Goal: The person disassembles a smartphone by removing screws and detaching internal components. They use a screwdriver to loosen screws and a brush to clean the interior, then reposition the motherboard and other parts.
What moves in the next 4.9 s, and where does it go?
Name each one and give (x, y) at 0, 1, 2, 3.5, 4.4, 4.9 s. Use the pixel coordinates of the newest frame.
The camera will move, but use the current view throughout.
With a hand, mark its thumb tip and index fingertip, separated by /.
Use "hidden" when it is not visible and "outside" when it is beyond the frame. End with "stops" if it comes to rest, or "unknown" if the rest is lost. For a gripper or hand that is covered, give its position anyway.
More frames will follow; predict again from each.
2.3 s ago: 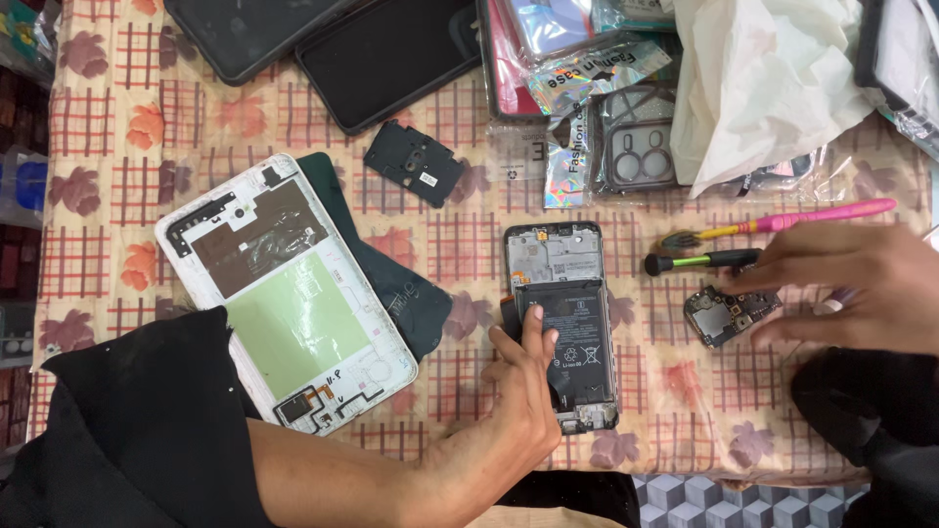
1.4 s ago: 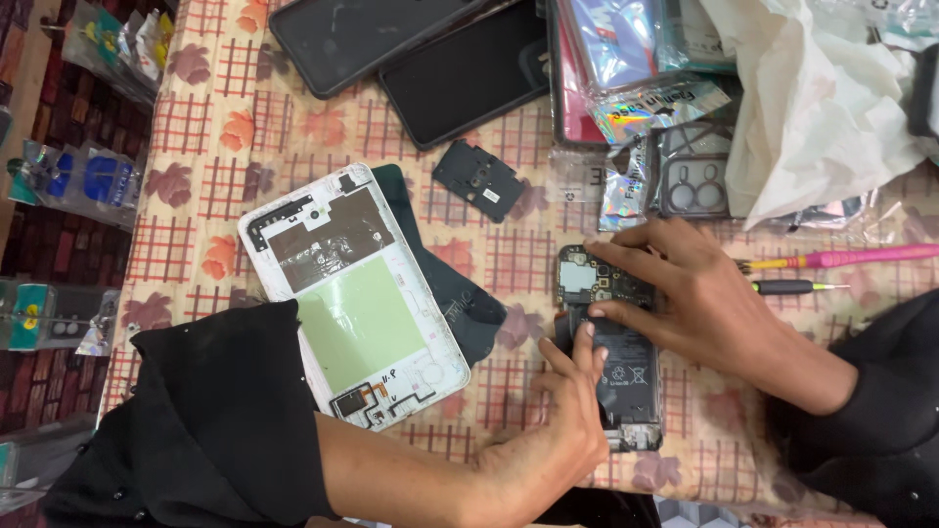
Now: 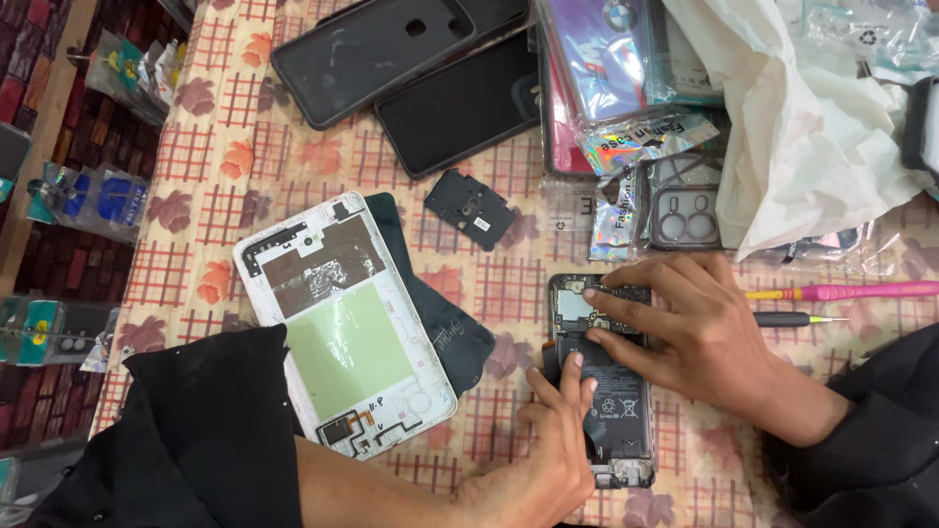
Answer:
left hand: (597, 425)/(612, 380) (595, 452)/(600, 389) (541, 340)/(561, 327) (529, 354)/(560, 328) (554, 356)/(578, 333) (545, 355)/(570, 326)
right hand: (599, 338)/(591, 302) (603, 362)/(571, 347) (617, 332)/(615, 324) (645, 348)/(622, 326) (636, 341)/(636, 323) (650, 346)/(625, 318)

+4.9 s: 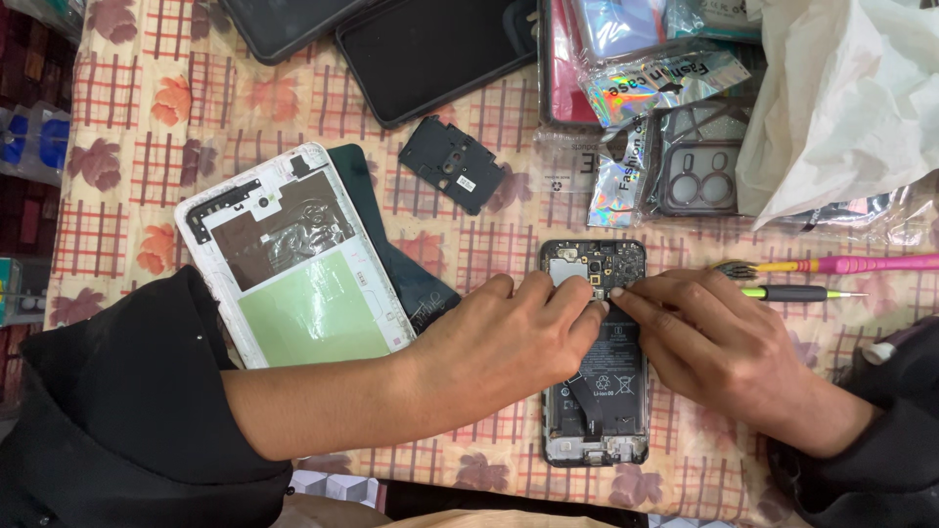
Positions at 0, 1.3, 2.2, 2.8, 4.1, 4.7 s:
left hand: (536, 334)/(564, 303) (545, 346)/(555, 319) (522, 314)/(548, 289) (530, 319)/(549, 302) (511, 307)/(532, 303) (557, 297)/(534, 283)
right hand: (652, 324)/(627, 294) (659, 318)/(624, 297) (679, 335)/(628, 296) (631, 378)/(584, 360) (691, 323)/(657, 305) (671, 324)/(636, 306)

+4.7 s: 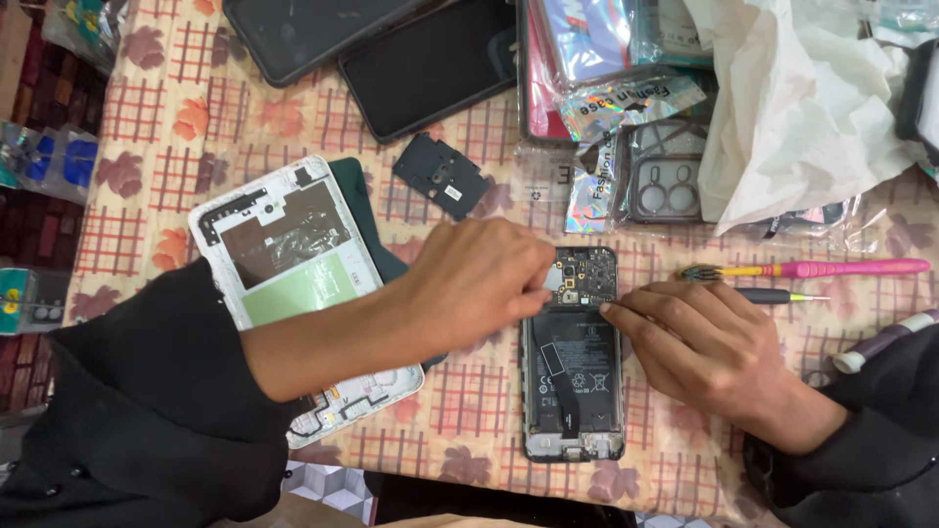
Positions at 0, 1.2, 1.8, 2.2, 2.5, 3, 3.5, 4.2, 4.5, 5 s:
black motherboard cover plate: (440, 176) (440, 176) (440, 176) (440, 176) (454, 182) (572, 241) (587, 276) (588, 276) (579, 277) (580, 281)
green and black screwdriver: (756, 296) (756, 296) (728, 296) (716, 310) (734, 351) (757, 268) (760, 282) (756, 301) (748, 304) (746, 299)
left hand: (542, 298)/(521, 285) (523, 300)/(549, 249) (551, 304)/(574, 249) (544, 285)/(573, 223) (427, 205)/(455, 156) (558, 278)/(557, 207) (579, 318)/(571, 248) (577, 309)/(578, 257) (562, 292)/(586, 250) (562, 309)/(590, 264)
right hand: (645, 323)/(612, 304) (814, 239)/(798, 225) (742, 313)/(757, 288) (727, 339)/(732, 316) (733, 371)/(751, 338) (736, 275)/(768, 264) (744, 293)/(753, 259) (734, 307)/(778, 279) (735, 308)/(860, 297) (735, 304)/(874, 311)

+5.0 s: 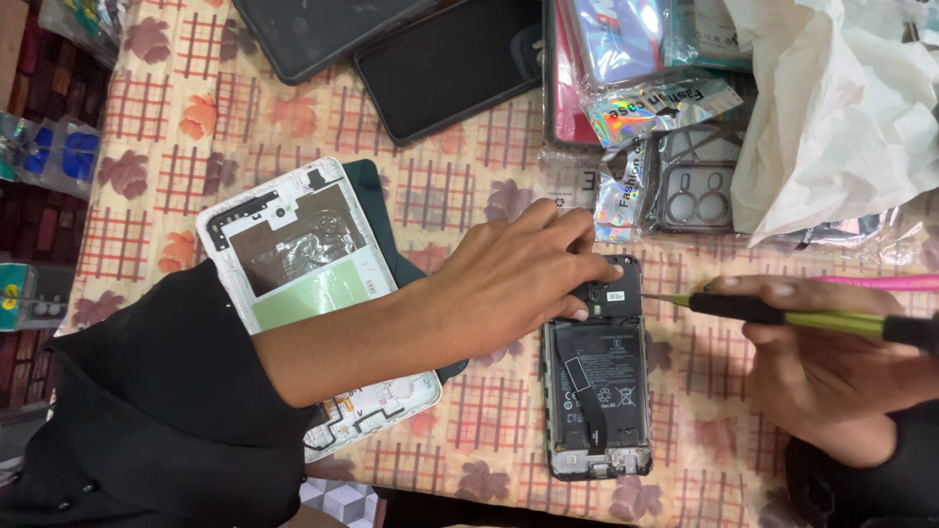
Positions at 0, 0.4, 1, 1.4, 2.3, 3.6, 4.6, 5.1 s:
green and black screwdriver: (782, 315) (721, 306) (656, 290) (664, 311) (690, 256) (682, 292) (689, 279) (740, 283)
left hand: (579, 320)/(609, 272) (582, 321)/(612, 275) (583, 323)/(606, 277) (581, 324)/(611, 278) (575, 326)/(617, 268) (564, 332)/(548, 296) (565, 315)/(576, 277) (573, 294)/(565, 248)
right hand: (762, 316)/(926, 334) (709, 315)/(825, 324) (638, 295)/(690, 277) (624, 329)/(694, 302) (630, 298)/(749, 237) (679, 285)/(752, 268) (666, 282)/(743, 276) (682, 274)/(842, 298)

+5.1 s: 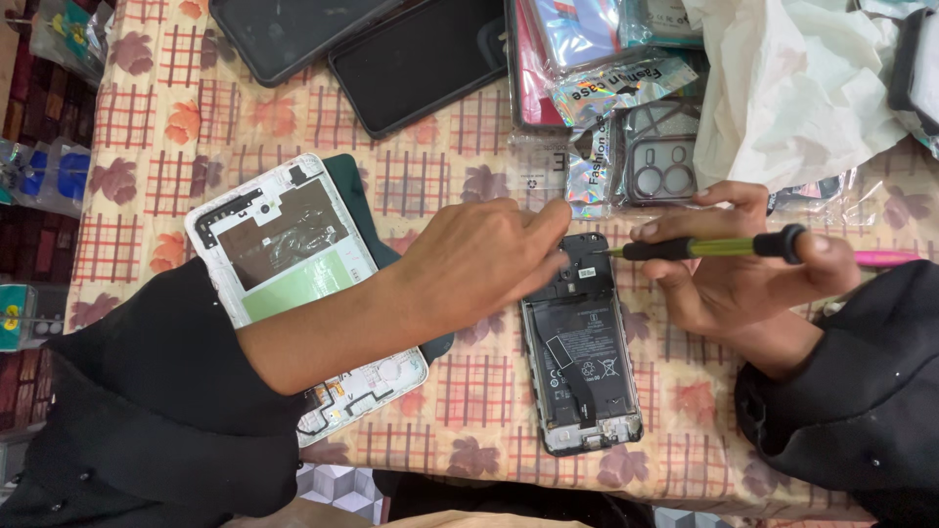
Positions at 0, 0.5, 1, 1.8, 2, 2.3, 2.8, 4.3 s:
green and black screwdriver: (694, 248) (671, 286) (670, 267) (648, 255) (641, 247) (633, 239) (621, 239) (680, 223)
left hand: (546, 275)/(536, 232) (519, 257)/(546, 231) (551, 306)/(519, 262) (521, 274)/(515, 261) (511, 276)/(513, 265) (516, 292)/(523, 266) (514, 285)/(522, 253) (562, 282)/(548, 240)
right hand: (645, 246)/(777, 248) (731, 308)/(641, 285) (629, 290)/(723, 271) (628, 277)/(685, 238) (610, 283)/(682, 214) (613, 281)/(686, 212) (611, 266)/(663, 210) (635, 242)/(772, 199)

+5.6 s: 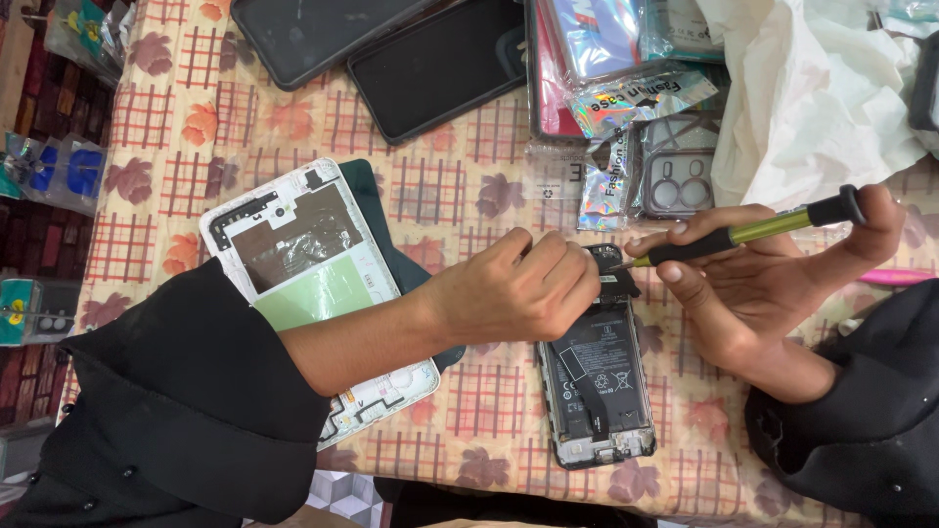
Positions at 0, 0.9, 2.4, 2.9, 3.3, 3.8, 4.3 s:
small phone motherboard: (605, 257) (605, 257) (594, 275) (605, 271) (600, 272) (609, 267) (610, 268)
black motherboard cover plate: (609, 285) (506, 218) (464, 198) stops
green and black screwdriver: (737, 235) (751, 208) (702, 341) (675, 344) (746, 356) (727, 356) (686, 297)
left hand: (570, 271)/(566, 258) (491, 216)/(507, 206) (547, 331)/(599, 291) (548, 324)/(601, 293) (545, 319)/(599, 288) (541, 314)/(603, 288) (537, 334)/(595, 286)
right hand: (679, 263)/(841, 203) (694, 239)/(872, 179) (653, 377)/(643, 332) (649, 347)/(632, 335) (716, 340)/(688, 331) (705, 360)/(676, 340) (641, 323)/(648, 284)

